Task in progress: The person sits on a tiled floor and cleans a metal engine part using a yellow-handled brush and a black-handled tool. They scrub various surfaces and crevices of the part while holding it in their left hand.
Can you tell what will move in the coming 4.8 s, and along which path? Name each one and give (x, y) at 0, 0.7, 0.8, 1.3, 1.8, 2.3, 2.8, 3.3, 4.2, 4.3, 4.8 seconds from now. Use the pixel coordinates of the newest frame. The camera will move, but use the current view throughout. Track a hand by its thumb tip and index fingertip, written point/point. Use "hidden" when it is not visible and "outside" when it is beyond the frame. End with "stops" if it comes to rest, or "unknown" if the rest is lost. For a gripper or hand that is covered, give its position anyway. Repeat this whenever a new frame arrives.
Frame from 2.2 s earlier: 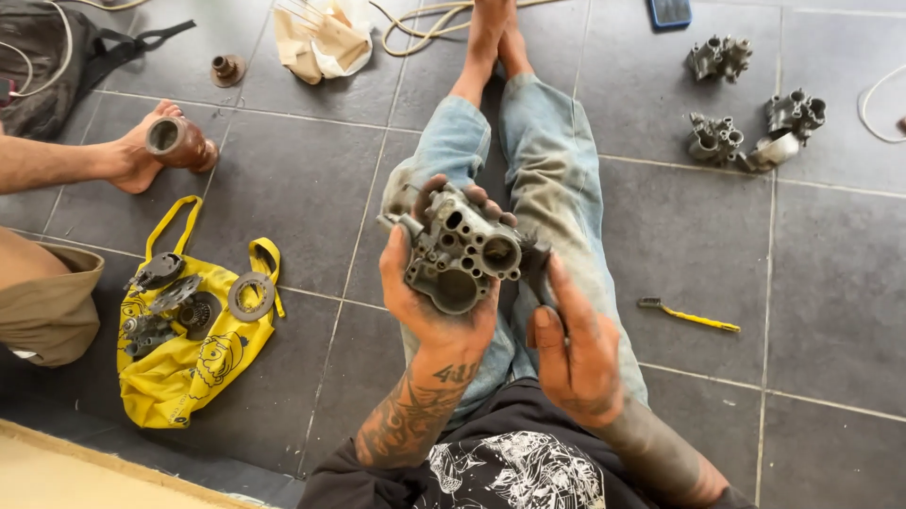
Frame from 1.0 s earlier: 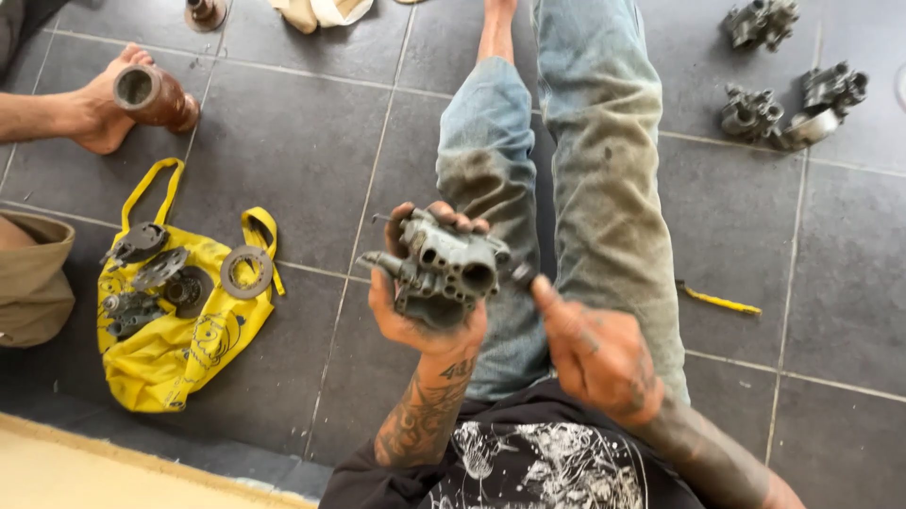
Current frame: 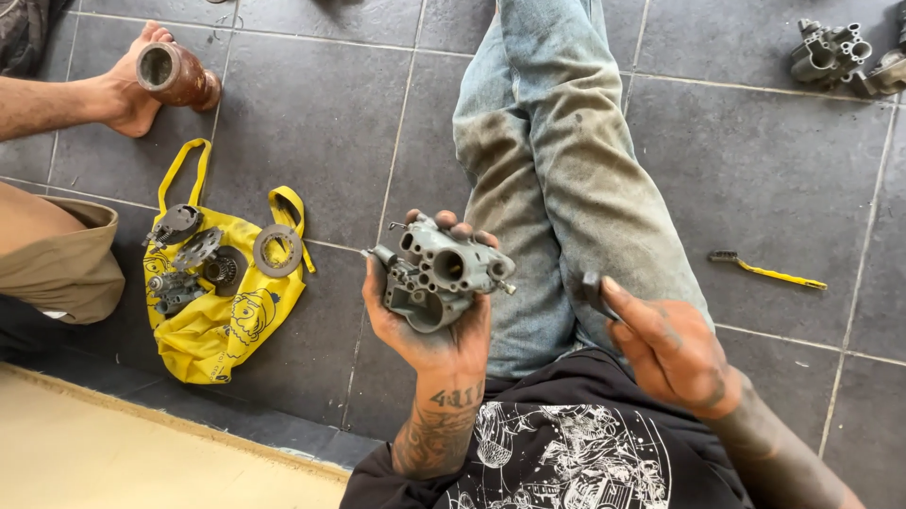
grey metal carburetor body: (439, 271) (462, 289) (467, 290) (440, 307) (422, 292) (443, 304) (503, 316) (521, 323) (533, 320) stops
black-handled brush: (606, 304) (540, 322) (601, 310) (524, 299) (578, 283) (575, 323) (644, 306) (718, 258) (688, 272) (682, 281) (686, 282)
left hand: (370, 259)/(413, 218) (400, 275)/(438, 229) (410, 276)/(446, 232) (373, 323)/(398, 261) (355, 308)/(378, 242) (366, 321)/(401, 250) (428, 291)/(489, 253) (488, 270)/(557, 267) (493, 266)/(560, 261) (495, 266)/(559, 260) (492, 257)/(564, 251)
right hand: (616, 327)/(612, 287) (584, 354)/(552, 316) (613, 343)/(594, 302) (539, 336)/(525, 292) (578, 311)/(571, 264) (578, 350)/(573, 303) (655, 321)/(646, 290) (661, 273)/(639, 275) (660, 289)/(628, 281) (662, 288)/(630, 279) (663, 298)/(634, 279)

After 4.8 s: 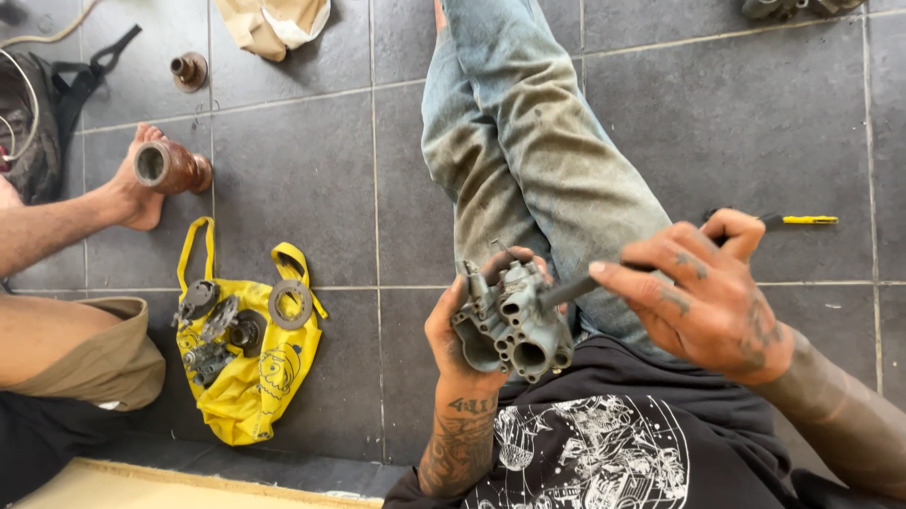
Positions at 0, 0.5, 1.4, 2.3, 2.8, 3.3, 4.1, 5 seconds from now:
grey metal carburetor body: (511, 322) (505, 317) (524, 323) (487, 315) (511, 300) (542, 318) (520, 305) (517, 345)
black-handled brush: (644, 260) (636, 262) (617, 272) (577, 313) (600, 301) (586, 303) (605, 306) (611, 288)
left hand: (459, 276)/(529, 254) (453, 276)/(520, 253) (468, 276)/(529, 256) (462, 327)/(468, 281) (489, 294)/(503, 262) (497, 275)/(531, 272) (493, 266)/(551, 271) (488, 294)/(534, 273)
right hand: (625, 281)/(594, 268) (617, 291)/(593, 279) (600, 280)/(591, 269) (585, 325)/(579, 306) (597, 307)/(592, 290) (585, 312)/(575, 295) (586, 308)/(582, 303) (580, 310)/(578, 307)

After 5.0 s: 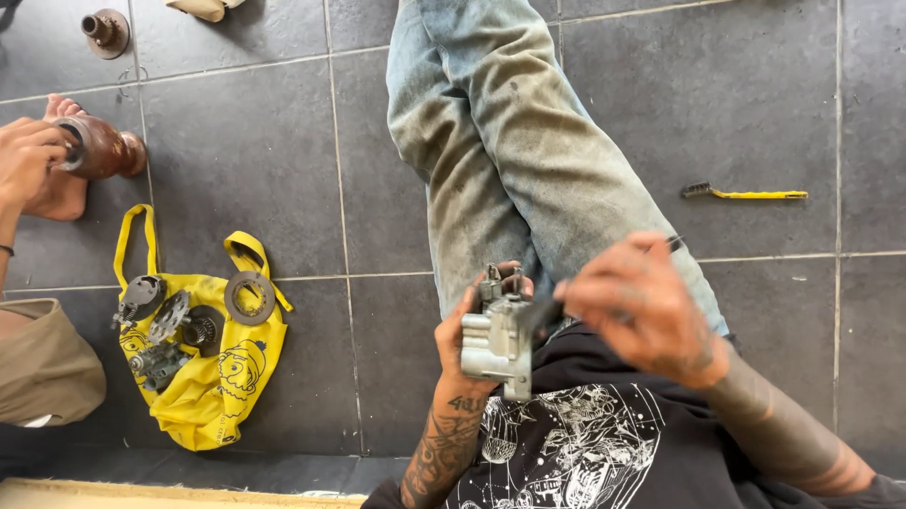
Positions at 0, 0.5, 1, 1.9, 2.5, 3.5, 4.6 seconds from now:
grey metal carburetor body: (498, 339) (488, 343) (497, 352) (494, 377) (511, 384) (512, 369) (514, 362)
black-handled brush: (600, 283) (561, 283) (584, 249) (568, 239) (586, 241) (569, 267) (556, 306)
left hand: (467, 287)/(514, 263) (436, 328)/(507, 273) (497, 356)/(495, 273) (467, 353)/(519, 256) (498, 359)/(534, 263) (495, 339)/(491, 245) (488, 339)/(484, 231)
right hand: (568, 307)/(566, 303) (547, 299)/(536, 291) (552, 277)/(543, 266) (541, 294)/(522, 287) (558, 294)/(551, 307) (548, 306)/(536, 294) (554, 314)/(548, 296)

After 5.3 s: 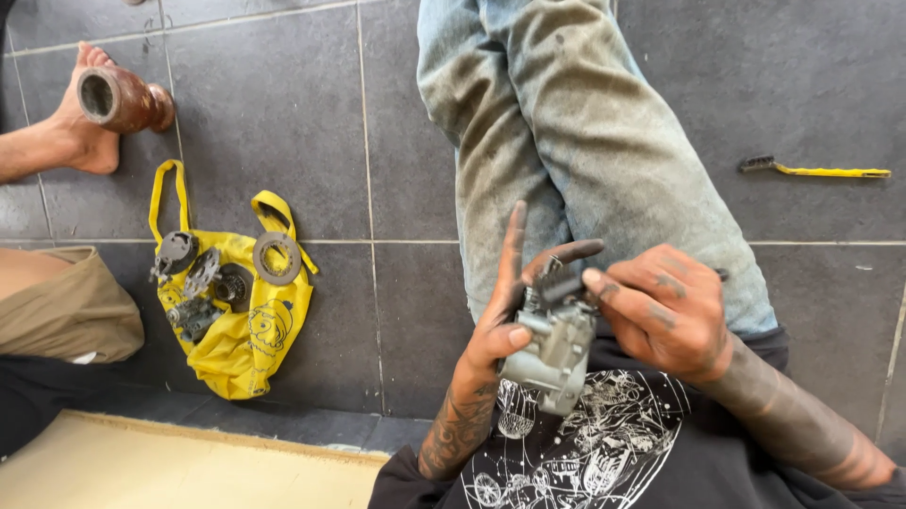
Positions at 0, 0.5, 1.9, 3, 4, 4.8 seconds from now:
grey metal carburetor body: (549, 351) (552, 367) (587, 332) (622, 301) (610, 307) (615, 307)
black-handled brush: (602, 286) (605, 319) (657, 306) (714, 254) (710, 270) (678, 326)
left hand: (528, 333)/(520, 205) (526, 349)/(543, 208) (623, 367)/(505, 227) (642, 336)/(590, 245) (627, 344)/(588, 262) (632, 341)/(605, 283)
right hand: (606, 282)/(596, 269) (602, 326)/(593, 308) (648, 308)/(641, 286) (656, 268)/(654, 276) (664, 286)/(655, 282) (668, 316)/(653, 293)

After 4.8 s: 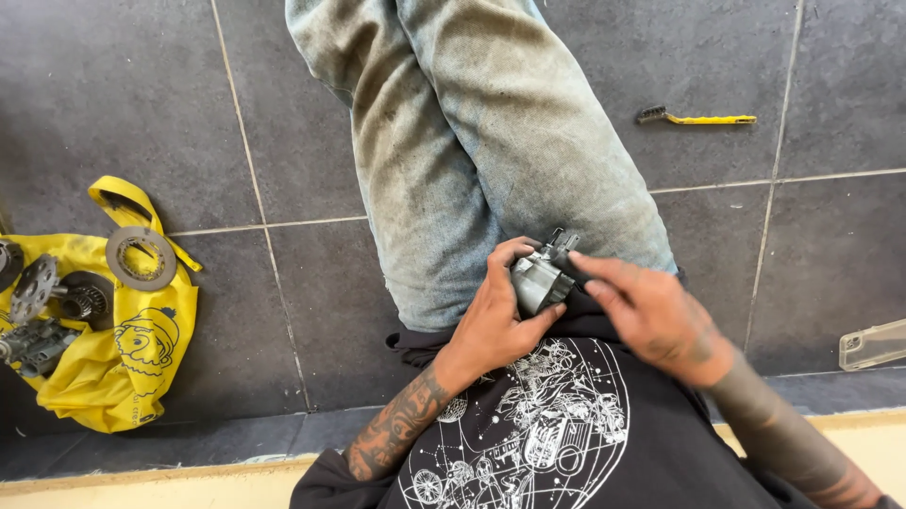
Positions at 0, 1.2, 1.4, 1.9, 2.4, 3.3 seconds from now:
grey metal carburetor body: (542, 276) (535, 271) (532, 267) (534, 271) (530, 276) (520, 282)
black-handled brush: (602, 287) (580, 273) (576, 268) (581, 272) (658, 260) (589, 291)
left hand: (561, 308)/(530, 253) (557, 298)/(515, 247) (553, 294)/(507, 238) (558, 295)/(506, 233) (546, 286)/(511, 229) (494, 273)/(518, 228)
right hand: (592, 278)/(576, 257) (584, 270)/(566, 251) (585, 264)/(561, 245) (586, 269)/(563, 249) (655, 269)/(635, 240) (570, 306)/(559, 293)

